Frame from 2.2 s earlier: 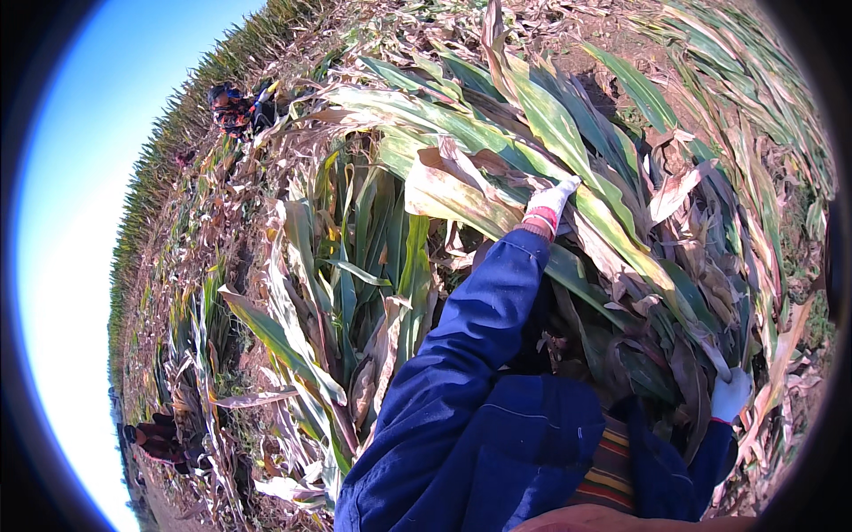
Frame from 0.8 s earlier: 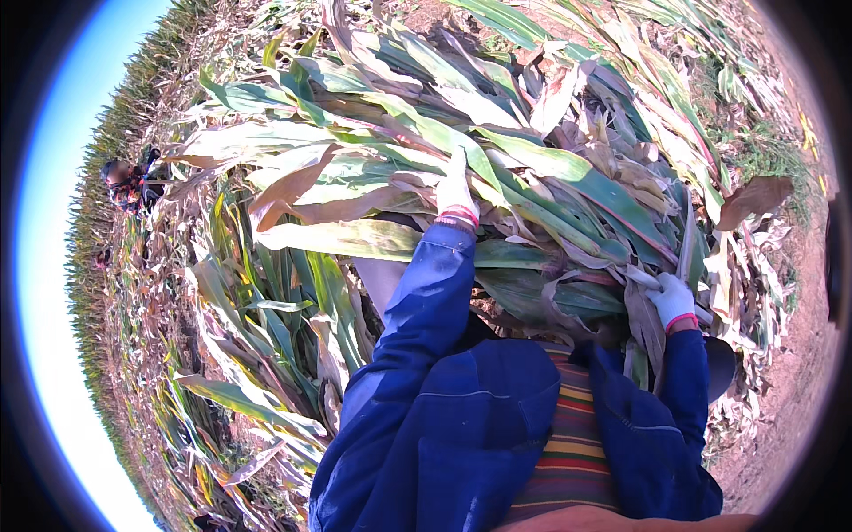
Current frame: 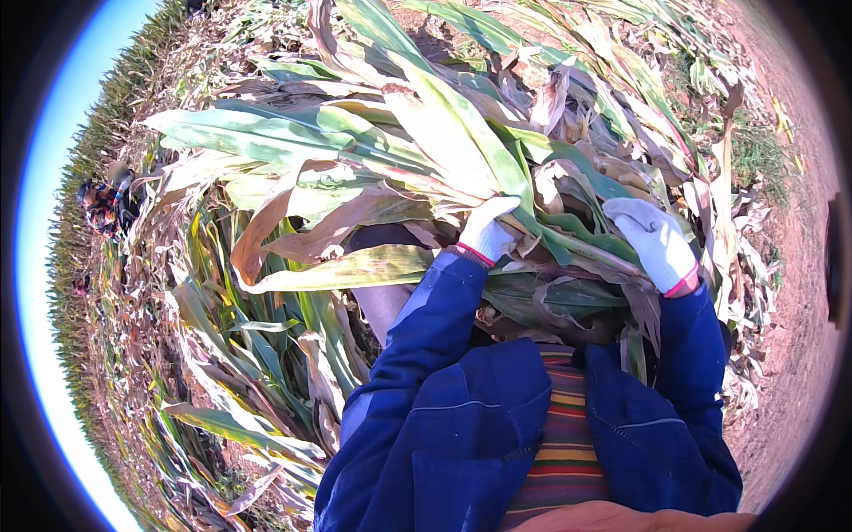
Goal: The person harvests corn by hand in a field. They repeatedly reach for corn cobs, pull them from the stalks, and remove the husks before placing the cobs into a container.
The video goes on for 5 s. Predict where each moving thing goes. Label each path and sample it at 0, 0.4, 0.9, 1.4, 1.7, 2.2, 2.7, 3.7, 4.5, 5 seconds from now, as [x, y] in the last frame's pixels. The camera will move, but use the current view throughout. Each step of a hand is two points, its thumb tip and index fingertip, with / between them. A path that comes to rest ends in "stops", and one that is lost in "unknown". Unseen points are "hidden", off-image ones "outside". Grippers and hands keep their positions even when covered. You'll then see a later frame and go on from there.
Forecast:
corn stalk with green leaves: [486, 206] [464, 200] [471, 202] [474, 203] [475, 198] [474, 196] [468, 199] [486, 207] [469, 205] [480, 206]
ear of yellow corn: [446, 140] [442, 139] [458, 153] [460, 153] [464, 152] [472, 148] [463, 156] [466, 158] [467, 161] [485, 160]
left hand: [508, 197]/[518, 190] [525, 225]/[531, 216] [528, 233]/[534, 223] [535, 230]/[542, 220] [530, 234]/[547, 215] [540, 216]/[551, 205] [530, 209]/[538, 203] [518, 209]/[532, 197] [523, 228]/[531, 214] [536, 213]/[542, 219]
right hand: [621, 223]/[610, 210] [409, 126]/[412, 117] [406, 108]/[415, 106] [411, 101]/[425, 109] [436, 106]/[439, 96] [466, 97]/[458, 87] [459, 155]/[453, 148] [558, 240]/[569, 241] [464, 154]/[473, 152] [438, 121]/[440, 132]

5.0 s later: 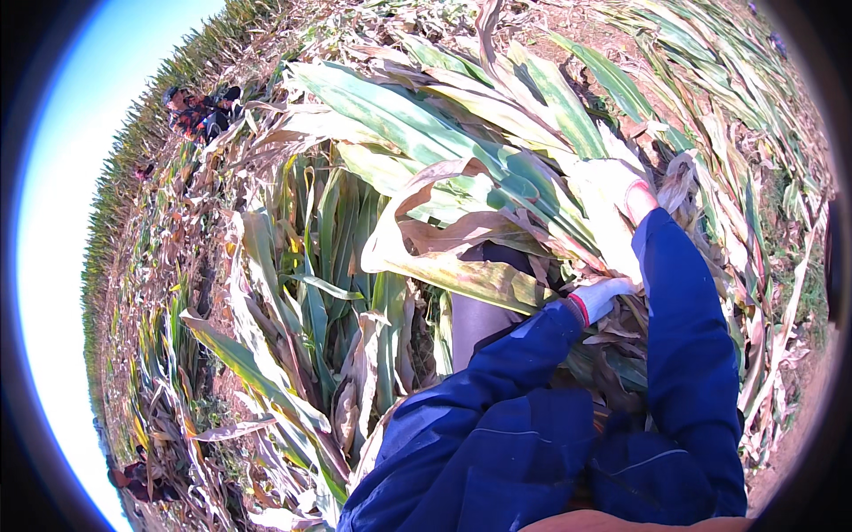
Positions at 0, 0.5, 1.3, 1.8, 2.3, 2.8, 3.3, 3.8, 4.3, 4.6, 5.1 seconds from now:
corn stalk with green leaves: [586, 259] [580, 262] [585, 260] [582, 261] [592, 267] [595, 272] [579, 264] [578, 266] [578, 256] [563, 254] [578, 266]
ear of yellow corn: [606, 219] [599, 221] [605, 225] [610, 232] [612, 236] [608, 227] [592, 210] [605, 226] [610, 220] [592, 217] [661, 260]
left hand: [631, 284]/[633, 291] [630, 286]/[634, 290] [630, 284]/[639, 288] [626, 283]/[634, 281] [626, 288]/[629, 281] [637, 306]/[643, 295] [624, 313]/[630, 300] [616, 313]/[620, 303] [612, 293]/[620, 273] [595, 300]/[602, 283] [625, 282]/[619, 261]
right hand: [578, 166]/[573, 177] [576, 163]/[575, 171] [604, 198]/[608, 195] [652, 303]/[656, 317] [654, 338]/[654, 354] [670, 271]/[675, 273] [573, 187]/[578, 190] [609, 294]/[612, 285] [647, 271]/[644, 255] [584, 177]/[588, 186] [693, 225]/[689, 223]

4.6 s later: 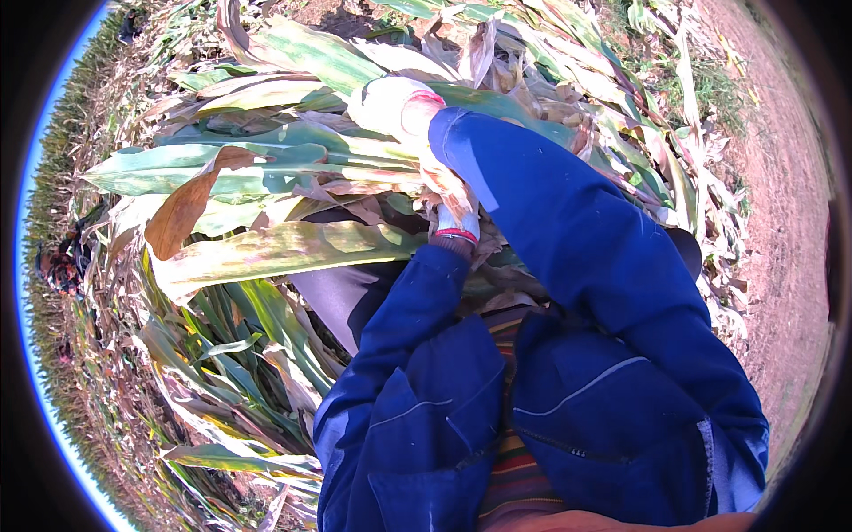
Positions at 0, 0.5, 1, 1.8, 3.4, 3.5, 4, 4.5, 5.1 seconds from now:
corn stalk with green leaves: [406, 180] [415, 185] [426, 175] [441, 143] hidden hidden hidden hidden hidden
ear of yellow corn: [406, 130] [500, 130] [515, 159] [720, 68] hidden hidden hidden hidden hidden
corn stalk with green and dry leaves: hidden [588, 76] [588, 76] [588, 76] [613, 69] [615, 75] [609, 73] [606, 73] [597, 79]
left hand: [463, 202]/[461, 183] [473, 172]/[456, 155] [445, 179]/[450, 172] [434, 175]/[454, 159] [498, 123]/[501, 110] stops
right hand: [366, 101]/[381, 105] [517, 78]/[514, 78] [536, 180]/[539, 167] [725, 99]/[720, 102] [626, 93]/[632, 93] [628, 100]/[636, 97] [627, 99]/[633, 92] [622, 98]/[630, 95] [629, 97]/[634, 96]

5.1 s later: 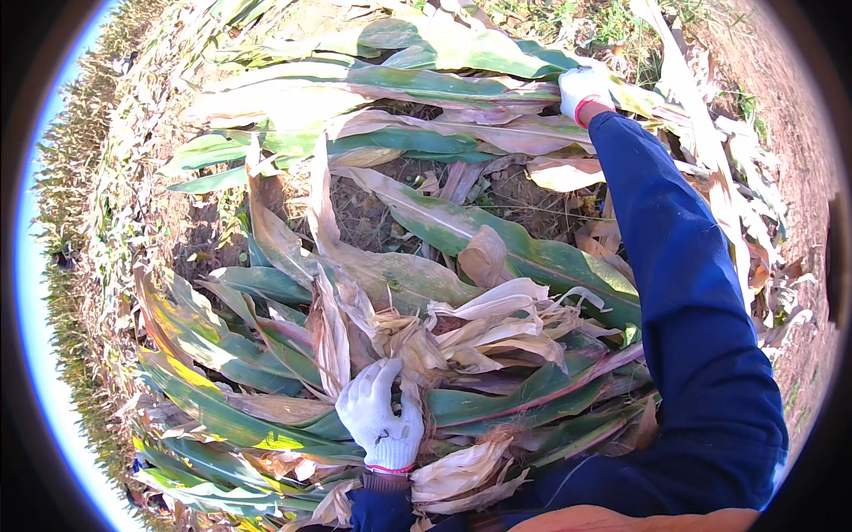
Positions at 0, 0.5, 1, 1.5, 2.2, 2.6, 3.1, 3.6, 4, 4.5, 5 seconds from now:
corn stalk with green and dry leaves: [506, 86] [514, 93] [575, 80] [332, 451] [397, 463] [399, 452] [399, 456] [364, 487] [368, 457] [367, 482] [378, 477]
ear of yellow corn: [459, 94] [449, 96] [291, 110] [173, 505] [343, 488] [335, 473] [329, 467] [297, 504] [295, 466] [297, 490] [310, 491]
left hand: [405, 386]/[397, 369] [403, 384]/[399, 368] [402, 374]/[396, 360] [270, 531]/[258, 506] [270, 525]/[261, 505] [237, 474]/[248, 458] [263, 474]/[261, 469] [257, 486]/[253, 474] [272, 461]/[267, 451] [265, 496]/[255, 478] [265, 496]/[256, 460]
right hand: [567, 93]/[571, 84] [582, 123]/[592, 114] [635, 134]/[656, 117] outside/[412, 457] [482, 458]/[488, 425] [478, 467]/[511, 429] [482, 457]/[506, 421] outside/[256, 508] [255, 476]/[239, 462] [233, 475]/[227, 457] [261, 499]/[256, 476]

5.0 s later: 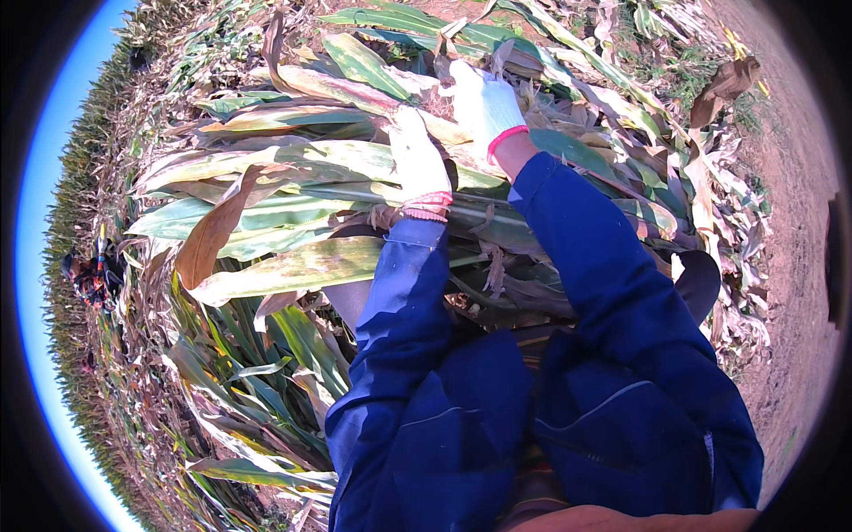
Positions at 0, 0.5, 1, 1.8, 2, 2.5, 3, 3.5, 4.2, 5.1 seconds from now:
corn stalk with green and dry leaves: [466, 186] [488, 206] [512, 222] [526, 211] [527, 205] [476, 179] [504, 181] [533, 184] [528, 184] [523, 187]
ear of yellow corn: [446, 130] [480, 149] [497, 167] [513, 152] [521, 148] [500, 134] [541, 142] [613, 164] [609, 205] [683, 149]
left hand: [404, 115]/[406, 107] [415, 114]/[420, 109] [414, 117]/[429, 113] [483, 160]/[475, 143] [508, 173]/[503, 165] [504, 182]/[501, 178] [573, 189]/[558, 167] [594, 202]/[571, 180] [583, 199]/[562, 155] [574, 173]/[574, 158]
right hand: [451, 80]/[442, 83] [540, 186]/[531, 170] [584, 244]/[579, 245] [569, 220]/[563, 235] [560, 230]/[571, 224] [468, 105]/[466, 98] [501, 81]/[516, 94] [630, 117]/[634, 113] [620, 237]/[626, 238] [682, 205]/[664, 193]

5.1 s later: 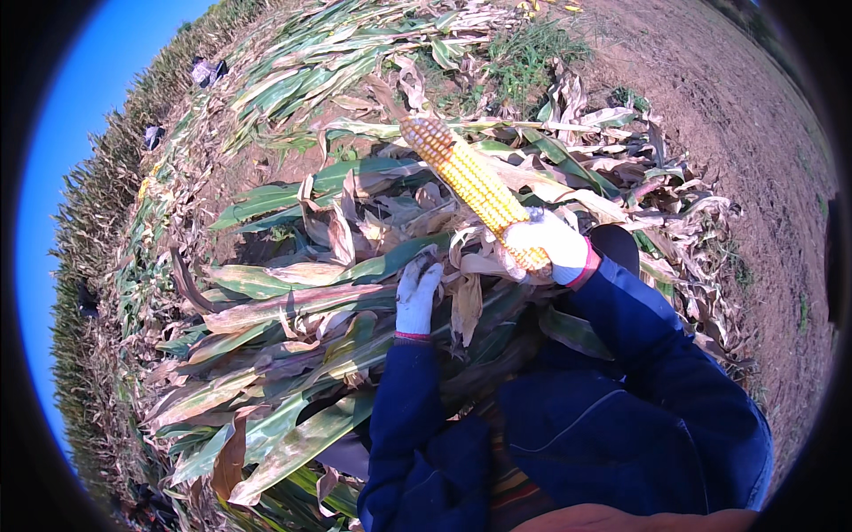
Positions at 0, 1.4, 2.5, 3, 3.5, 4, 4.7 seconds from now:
corn stalk with green and dry leaves: [413, 299] [370, 318] [383, 311] [383, 311] hidden hidden hidden
thin leafy corn stalk: [426, 170] [426, 170] [426, 170] [441, 172] [439, 190] [431, 187] [415, 275]
left hand: [433, 266]/[430, 250] [358, 292]/[364, 281] [416, 270]/[413, 276] [424, 275]/[419, 277] [424, 261]/[420, 263] [417, 268]/[417, 270] [358, 280]/[366, 267]
right hand: [506, 236]/[490, 236] [436, 77]/[447, 72] [441, 203]/[443, 203] [450, 172]/[456, 167] [462, 188]/[472, 180] [449, 192]/[465, 185] [478, 281]/[493, 263]

